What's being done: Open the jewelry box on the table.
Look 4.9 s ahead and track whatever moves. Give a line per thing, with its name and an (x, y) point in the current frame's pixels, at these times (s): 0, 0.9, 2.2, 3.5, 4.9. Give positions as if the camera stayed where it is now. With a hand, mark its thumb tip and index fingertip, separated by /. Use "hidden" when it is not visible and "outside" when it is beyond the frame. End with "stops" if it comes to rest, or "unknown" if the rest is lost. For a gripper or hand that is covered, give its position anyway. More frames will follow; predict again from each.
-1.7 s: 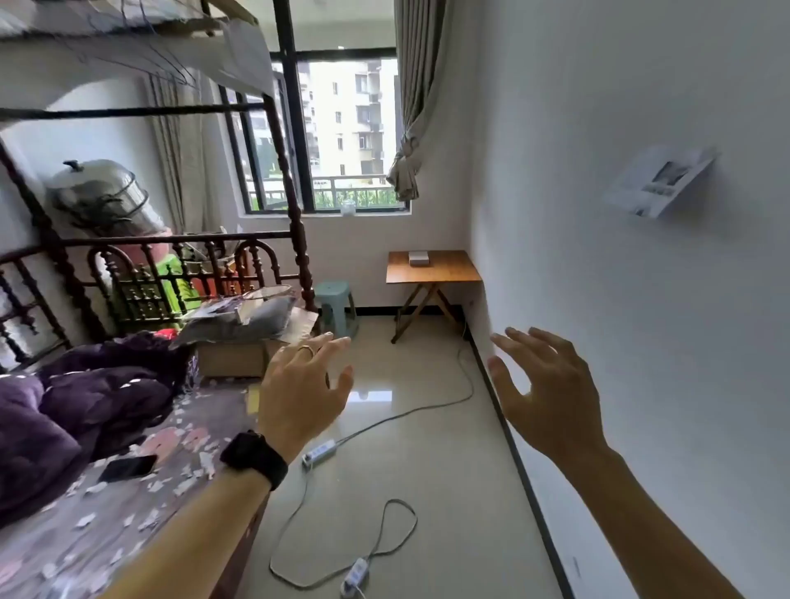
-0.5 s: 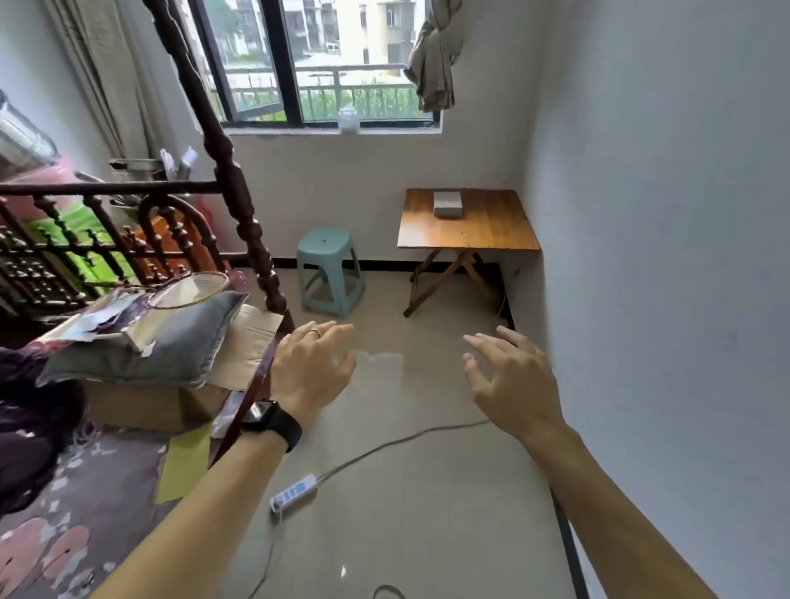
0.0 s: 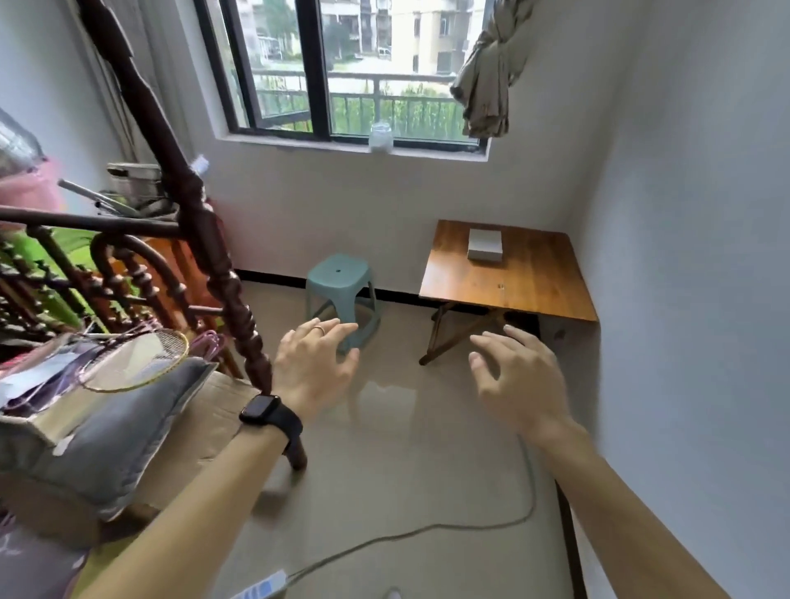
gray jewelry box: (485, 245) (485, 245) (485, 245) (483, 243) (455, 242)
left hand: (356, 349)/(354, 324) (372, 189)/(370, 178) (465, 191)/(471, 193) (476, 234)/(485, 235) (445, 239)/(458, 231)
right hand: (476, 356)/(474, 338) (431, 192)/(432, 189) (471, 199)/(476, 204) (467, 243)/(480, 244) (438, 242)/(451, 247)

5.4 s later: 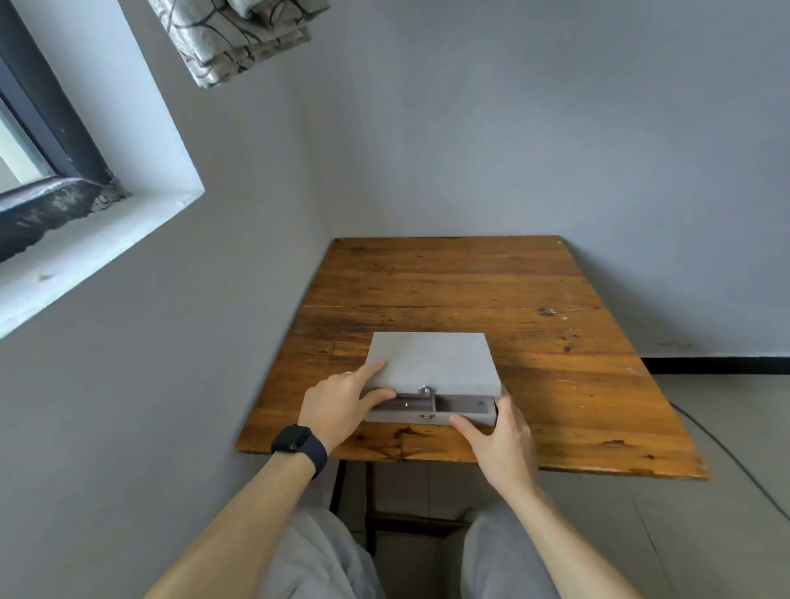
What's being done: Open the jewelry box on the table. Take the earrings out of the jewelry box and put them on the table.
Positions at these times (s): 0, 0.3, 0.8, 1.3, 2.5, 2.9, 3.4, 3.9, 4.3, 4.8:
gray jewelry box: (433, 377) (427, 360) (421, 339) (406, 303) stops
left hand: (390, 384)/(379, 351) (380, 300)/(365, 289) (368, 267)/(364, 261) (364, 238)/(360, 231) (389, 348)/(358, 324) (377, 347)/(357, 325) stops
right hand: (453, 417)/(491, 381) (451, 413)/(487, 376) (450, 400)/(482, 360) (426, 355)/(460, 324) (425, 348)/(455, 321) (383, 252)/(390, 249) (371, 248)/(377, 260) (372, 249)/(375, 253) (380, 254)/(383, 254) (382, 254)/(383, 254)

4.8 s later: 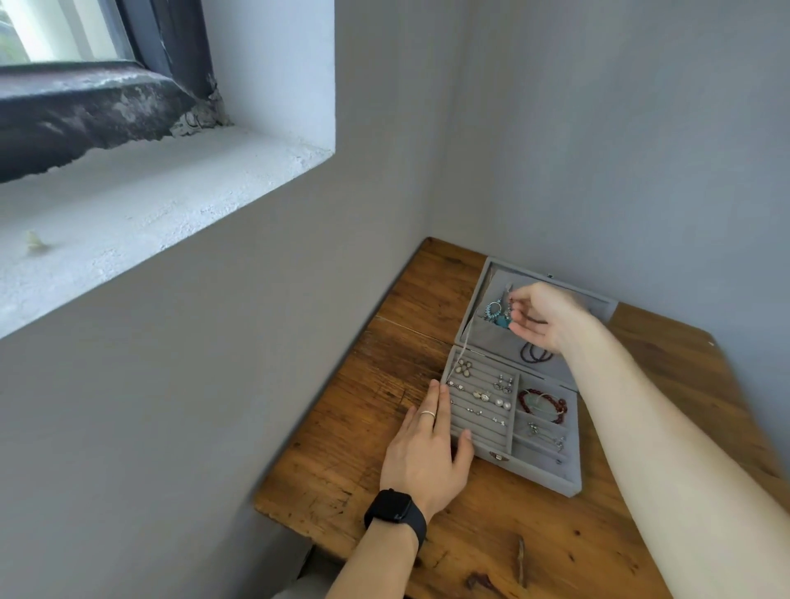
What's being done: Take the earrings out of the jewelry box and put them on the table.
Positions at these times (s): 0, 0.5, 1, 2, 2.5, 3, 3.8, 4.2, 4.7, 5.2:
blue feather earring: (504, 315) (504, 309) (544, 367) (586, 509) (582, 511) (598, 515) (509, 565) (475, 568) (444, 577) outside
blue feather earring: (494, 310) (494, 310) (494, 310) hidden hidden (530, 320) (427, 527) (408, 524) (336, 517) (314, 558)
left hand: (466, 430)/(443, 384) (466, 429)/(444, 382) (466, 431)/(446, 382) (505, 306)/(488, 289) (512, 297)/(500, 295) (530, 288)/(530, 290) (452, 487)/(455, 457) (420, 488)/(426, 464) (393, 493)/(378, 481) (362, 546)/(347, 526)
right hand: (509, 299)/(510, 300) (521, 282)/(519, 282) (562, 327)/(552, 327) (610, 469)/(599, 468) (603, 474)/(592, 470) (617, 470)/(611, 467) (532, 527)/(518, 499) (496, 531)/(490, 510) (449, 533)/(445, 521) (382, 568)/(380, 558)

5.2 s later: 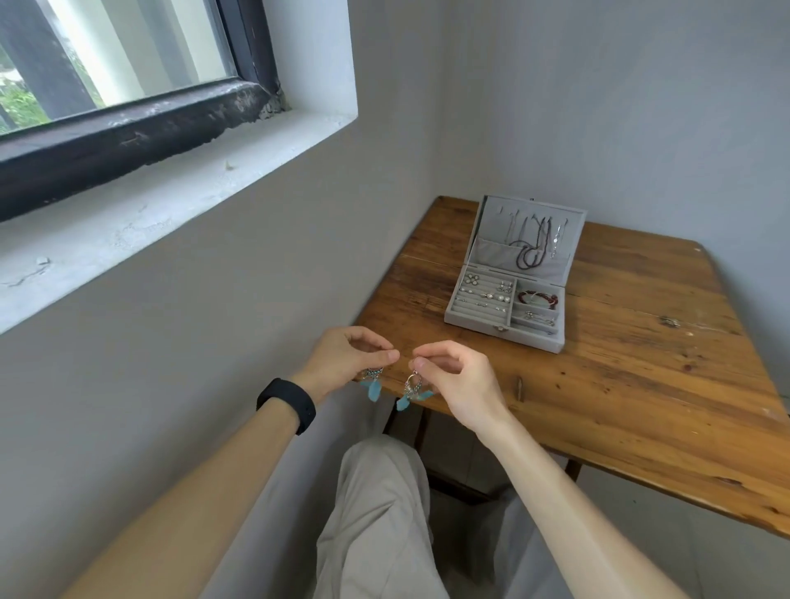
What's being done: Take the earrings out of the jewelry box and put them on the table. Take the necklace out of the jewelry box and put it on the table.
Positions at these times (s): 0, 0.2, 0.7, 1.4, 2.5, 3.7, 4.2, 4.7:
blue feather earring: (412, 392) (405, 407) (406, 380) (409, 363) stops
blue feather earring: (374, 383) (366, 404) (388, 378) (393, 359) stops
thin necklace with small silver pendant: hidden hidden hidden hidden hidden (515, 216) (526, 199) (568, 237)
left hand: (402, 354)/(392, 348) (398, 363)/(389, 357) (411, 345)/(404, 341) (398, 331)/(393, 320) (410, 328)/(414, 309) (489, 209)/(494, 188) (490, 204)/(498, 184) (583, 187)/(577, 186)
right hand: (415, 362)/(413, 355) (405, 368)/(404, 363) (414, 341)/(412, 337) (427, 340)/(433, 333) (453, 342)/(452, 320) (514, 217)/(517, 223) (540, 163)/(541, 169) (580, 183)/(584, 190)

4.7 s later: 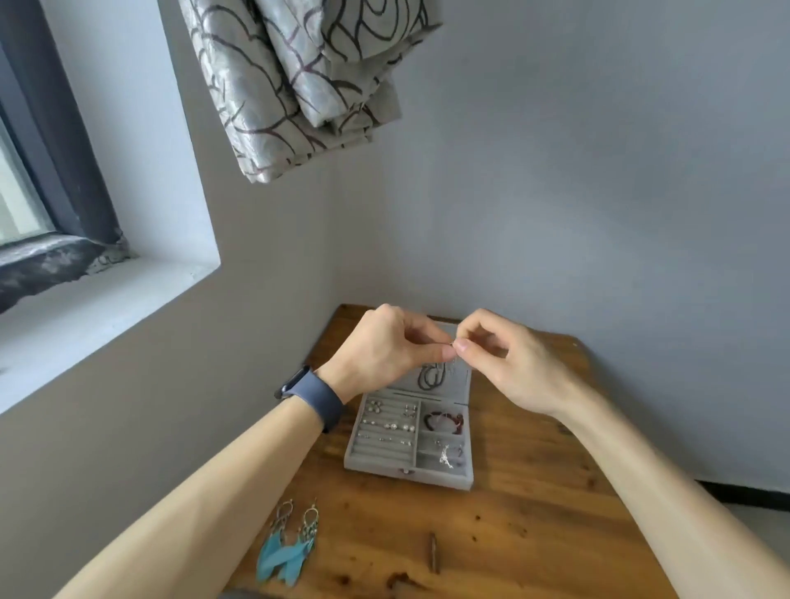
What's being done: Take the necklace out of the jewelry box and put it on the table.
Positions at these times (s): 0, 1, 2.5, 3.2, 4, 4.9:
thin necklace with small silver pendant: (453, 401) outside outside (622, 579) (635, 596) (609, 589)
left hand: (459, 349)/(454, 345) (409, 572)/(413, 576) (498, 501)/(524, 515) (581, 497)/(600, 507) (614, 538)/(608, 520) (594, 538)/(596, 513)
right hand: (456, 342)/(461, 350) outside outside outside outside outside

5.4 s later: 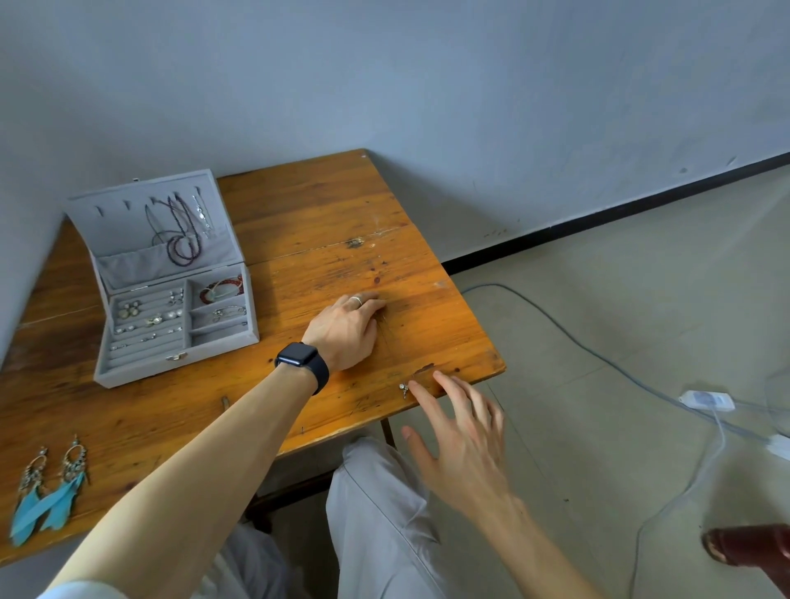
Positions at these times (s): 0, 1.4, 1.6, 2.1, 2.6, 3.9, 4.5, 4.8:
thin necklace with white oval pendant: (152, 225) (152, 225) (152, 225) (153, 218) (56, 144) (172, 491) (109, 424) (178, 417)
left hand: (372, 317)/(382, 297) (62, 271)/(64, 245) (49, 221)/(31, 186) (95, 221)/(62, 186) (58, 173)/(24, 134) (184, 390)/(190, 402) (32, 264)/(60, 287) (30, 312)/(46, 331)
right hand: (409, 429)/(416, 387) (154, 257)/(150, 242) (145, 220)/(151, 209) (143, 203)/(157, 212) (28, 65)/(46, 86) (162, 356)/(147, 378) (174, 450)/(165, 483) (257, 477)/(246, 503)

